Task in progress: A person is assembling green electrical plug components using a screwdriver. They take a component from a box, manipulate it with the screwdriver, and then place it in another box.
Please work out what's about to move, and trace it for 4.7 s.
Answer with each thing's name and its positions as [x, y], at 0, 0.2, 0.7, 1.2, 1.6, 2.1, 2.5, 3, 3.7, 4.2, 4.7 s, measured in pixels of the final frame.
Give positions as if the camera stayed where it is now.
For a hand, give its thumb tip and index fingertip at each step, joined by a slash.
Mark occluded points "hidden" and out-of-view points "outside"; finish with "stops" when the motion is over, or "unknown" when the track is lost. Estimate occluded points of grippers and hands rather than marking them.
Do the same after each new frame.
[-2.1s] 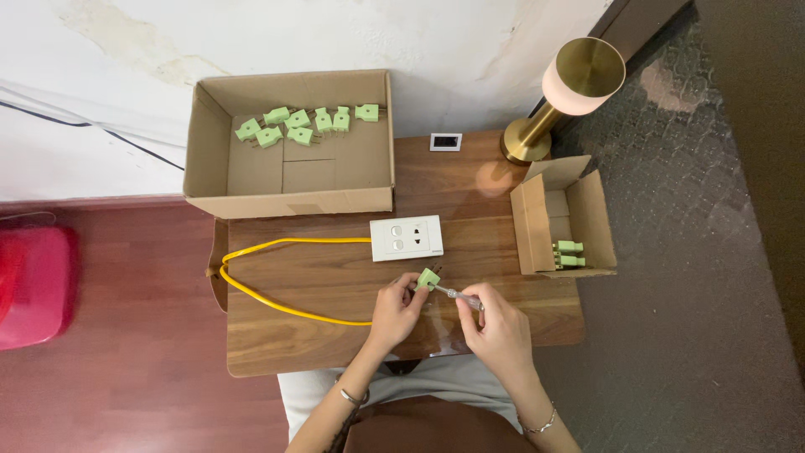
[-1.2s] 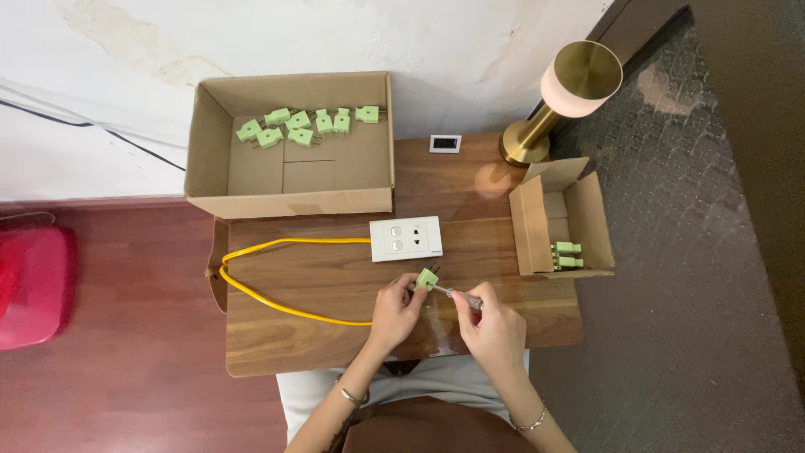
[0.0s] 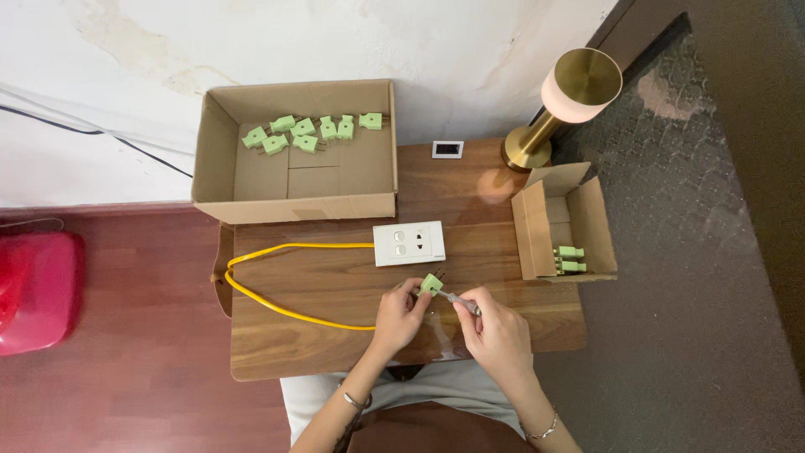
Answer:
green plug with yellow cord: [431, 284] [432, 285] [432, 285] [432, 284] [431, 285] [431, 285] [431, 286] [431, 286] [430, 281] [437, 261] [427, 238]
clear-handled screwdriver: [458, 301] [457, 300] [457, 302] [458, 301] [459, 300] [460, 300] [479, 297] [482, 265] stops
left hand: [428, 294]/[429, 288] [428, 294]/[429, 287] [428, 295]/[429, 288] [428, 294]/[429, 288] [428, 294]/[429, 288] [428, 294]/[429, 288] [428, 294]/[428, 288] [428, 297]/[428, 286] [424, 299]/[427, 287] [426, 311]/[436, 300] [407, 258]/[390, 235]
right hand: [458, 307]/[466, 307] [458, 307]/[465, 306] [458, 308]/[465, 307] [459, 307]/[467, 306] [457, 302]/[471, 305] [459, 301]/[474, 309] [482, 302]/[488, 302] [482, 281]/[492, 281] [432, 304]/[421, 290] [439, 264]/[431, 257] [422, 245]/[426, 233]

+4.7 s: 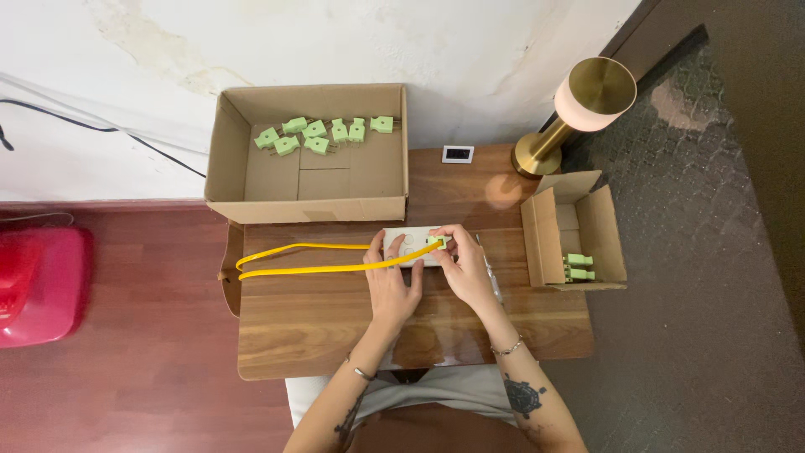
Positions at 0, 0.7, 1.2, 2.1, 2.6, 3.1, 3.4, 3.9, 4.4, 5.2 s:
right hand: [432, 248]/[437, 237] [420, 248]/[428, 235] [421, 249]/[431, 234] [456, 253]/[453, 235] stops

